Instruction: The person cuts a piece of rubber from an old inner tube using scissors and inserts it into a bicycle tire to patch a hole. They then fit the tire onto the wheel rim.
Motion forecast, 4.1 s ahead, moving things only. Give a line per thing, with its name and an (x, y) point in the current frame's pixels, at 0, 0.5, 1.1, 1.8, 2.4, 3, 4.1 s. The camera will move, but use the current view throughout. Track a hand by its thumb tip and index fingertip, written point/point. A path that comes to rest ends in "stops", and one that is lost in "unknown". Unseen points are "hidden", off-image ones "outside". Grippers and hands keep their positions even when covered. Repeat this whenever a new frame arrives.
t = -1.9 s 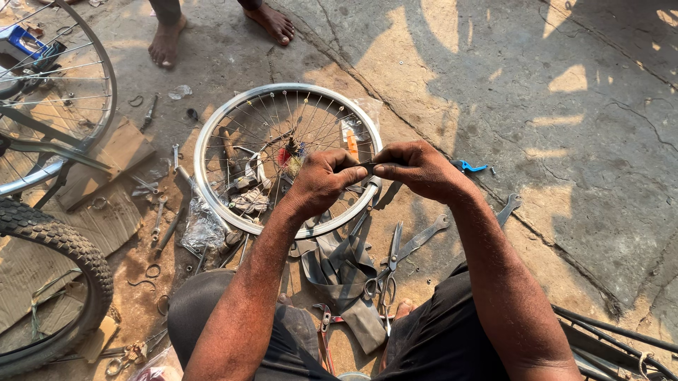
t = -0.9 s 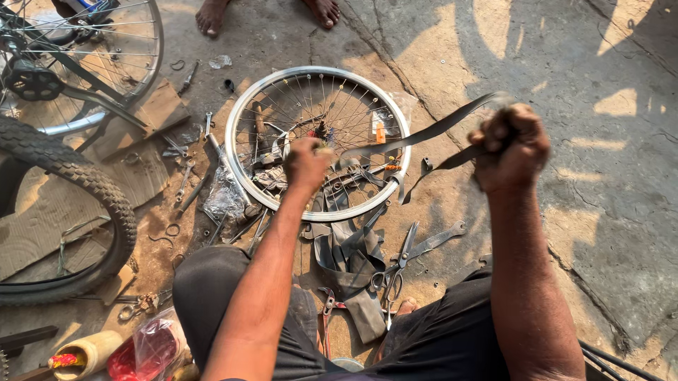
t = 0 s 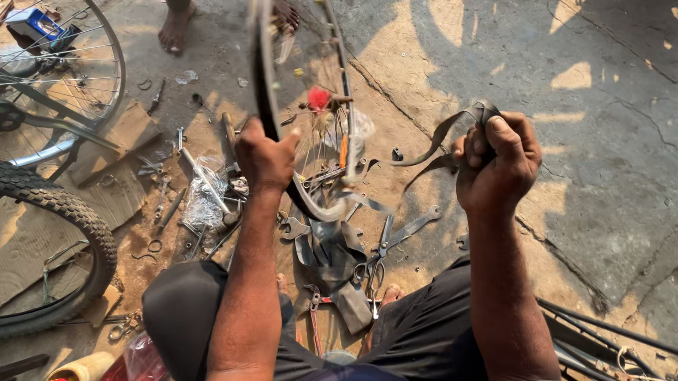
bare silver spoked bicycle wheel with orange reflector: (307, 104) (370, 152) (317, 183) (306, 211) (324, 219) (314, 228) (301, 252)
long narrow dark rubber strip: (445, 132) (431, 199) (396, 248) (318, 260) (339, 248) (341, 253) (361, 323)
left hand: (293, 128)/(274, 130) (352, 114)/(330, 102) (315, 161)/(310, 156) (333, 232)/(300, 167) (274, 224)/(243, 222) (231, 225)/(222, 224) (350, 342)/(356, 306)
right hand: (501, 125)/(495, 130) (518, 185)/(509, 186) (469, 267)/(457, 254) (316, 285)/(316, 274) (367, 248)/(368, 245) (384, 252)/(384, 248) (381, 327)/(379, 318)

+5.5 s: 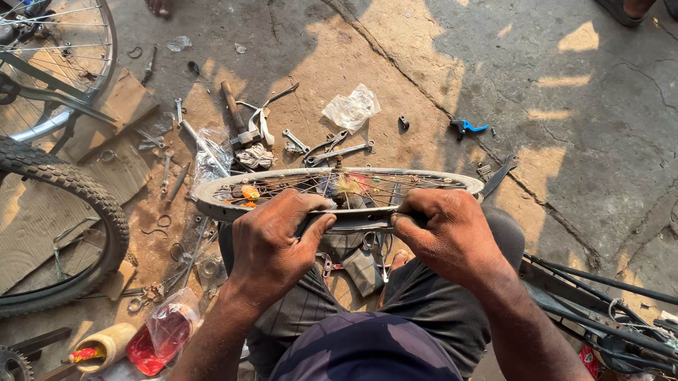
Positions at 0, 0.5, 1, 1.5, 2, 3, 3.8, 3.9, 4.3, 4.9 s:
bare silver spoked bicycle wheel with orange reflector: (341, 194) (349, 187) (342, 174) (353, 154) (361, 138) (348, 137) (335, 132) (342, 129) (347, 123) (414, 116)
long narrow dark rubber strip: (360, 222) (367, 220) (370, 214) (391, 191) (402, 178) (371, 171) (365, 181) (370, 162) (353, 164) (410, 153)
left hand: (332, 219)/(324, 206) (338, 195)/(317, 188) (337, 175)/(302, 175) (346, 138)/(318, 141) (339, 117)/(318, 125) (333, 115)/(307, 122) (234, 112)/(223, 146) (221, 114)/(221, 150) (220, 96)/(232, 136) (297, 81)/(295, 114)
right hand: (398, 223)/(405, 221) (403, 189)/(416, 193) (398, 166)/(406, 172) (413, 124)/(417, 131) (407, 114)/(415, 119) (410, 114)/(397, 106) (414, 92)/(435, 89) (428, 85)/(452, 81) (461, 72)/(469, 69) (549, 93)/(559, 95)

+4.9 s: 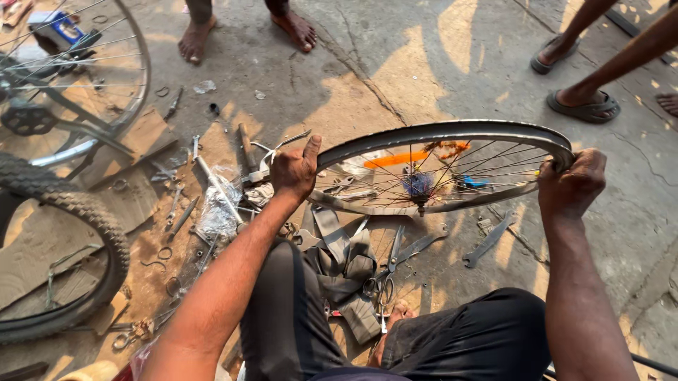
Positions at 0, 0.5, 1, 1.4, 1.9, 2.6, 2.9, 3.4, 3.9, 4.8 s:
bare silver spoked bicycle wheel with orange reflector: (429, 175) (485, 168) (502, 164) (475, 121) (391, 202) (397, 206) (402, 218) (422, 186) (432, 180) (448, 192)
long narrow dark rubber strip: (424, 210) (473, 206) (495, 199) (399, 161) (394, 115) (406, 200) (418, 211) (440, 152) (436, 169) (461, 195)
left hand: (319, 135)/(313, 164) (366, 121)/(350, 150) (373, 148)/(376, 168) (353, 41)/(383, 61) (382, 60)/(393, 49) (414, 347)/(417, 350) (431, 379)/(427, 369) (444, 153)/(452, 165) (438, 242)/(440, 238) (408, 344)/(405, 335)
right hand: (559, 163)/(569, 166) (590, 185)/(612, 187) (597, 188)/(620, 189) (509, 181)/(517, 185) (358, 253)/(352, 246) (376, 275)/(383, 279) (372, 280)/(384, 289) (350, 265)/(369, 280) (365, 257)/(352, 256) (360, 279)/(349, 281)

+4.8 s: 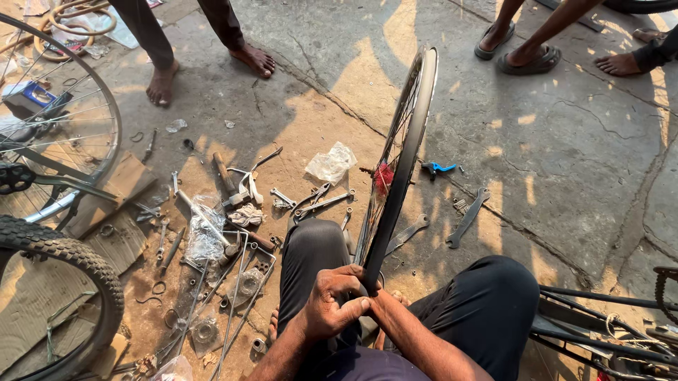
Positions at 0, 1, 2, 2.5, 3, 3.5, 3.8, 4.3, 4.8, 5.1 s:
bare silver spoked bicycle wheel with orange reflector: (394, 175) (399, 154) (396, 109) (381, 111) (381, 102) (425, 139) (465, 177) (486, 212) (494, 242) (466, 226)
long narrow dark rubber strip: (406, 175) (408, 149) (402, 97) (388, 100) (384, 73) (452, 91) (480, 125) (496, 178) (504, 216) (469, 195)
left hand: (367, 305)/(367, 300) (396, 220)/(397, 220) (411, 46)/(410, 41) (374, 60)/(378, 56) (411, 116)/(381, 69) (426, 140)/(445, 103) (442, 167)/(463, 138) (472, 216)/(487, 172) (480, 262)/(487, 233) (444, 242)/(449, 211)
right hand: (339, 272)/(329, 275) (374, 229)/(367, 238) (411, 156)/(401, 159) (403, 152)/(399, 151) (400, 153)/(394, 155) (472, 162)/(447, 162) (497, 169)/(476, 165) (527, 187)/(504, 178) (550, 212)/(523, 193) (507, 191)/(484, 177)

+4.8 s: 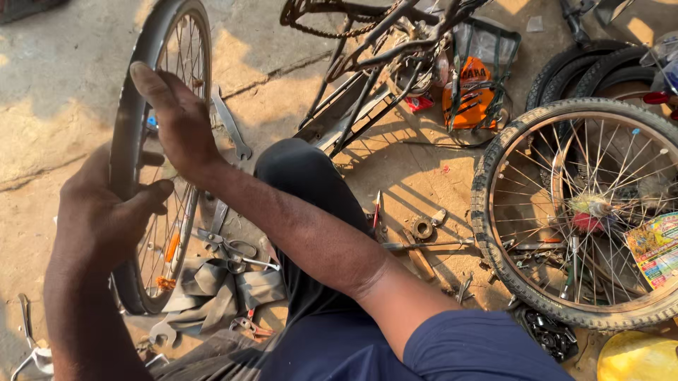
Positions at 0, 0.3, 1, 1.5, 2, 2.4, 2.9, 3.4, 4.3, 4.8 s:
bare silver spoked bicycle wheel with orange reflector: (164, 153) (143, 171) (112, 183) (92, 178) outside outside outside hidden hidden hidden
long narrow dark rubber strip: (127, 127) (74, 153) outside outside outside outside hidden hidden hidden hidden
rusty bicycle wheel with knobby tire: (588, 215) (588, 215) (588, 215) (588, 215) (588, 215) (588, 215) (588, 215) (588, 215) (587, 200) (595, 206)
left hand: (167, 190)/(144, 158) (127, 216)/(100, 183) (64, 248)/(49, 247) (11, 261)/outside outside outside outside (2, 274)/outside (380, 177)/(376, 166) (385, 174)/(379, 166)
right hand: (144, 73)/(128, 79) (80, 108)/(74, 113) (30, 150)/outside (37, 100)/(32, 104) (12, 192)/(13, 192) (14, 230)/(17, 225) (14, 250)/(19, 244) (189, 175)/(185, 163) (550, 212)/(558, 228) (558, 195)/(565, 206)

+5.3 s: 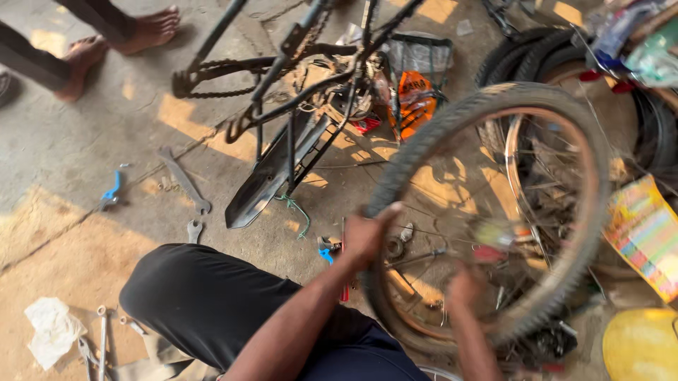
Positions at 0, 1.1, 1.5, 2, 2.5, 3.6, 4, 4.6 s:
rusty bicycle wheel with knobby tire: (487, 222) hidden outside outside outside outside outside hidden
left hand: (396, 210)/(371, 211) outside outside outside outside outside outside unknown
right hand: (465, 253)/(466, 259) outside outside outside/(33, 373) outside outside outside (167, 324)/(179, 320)

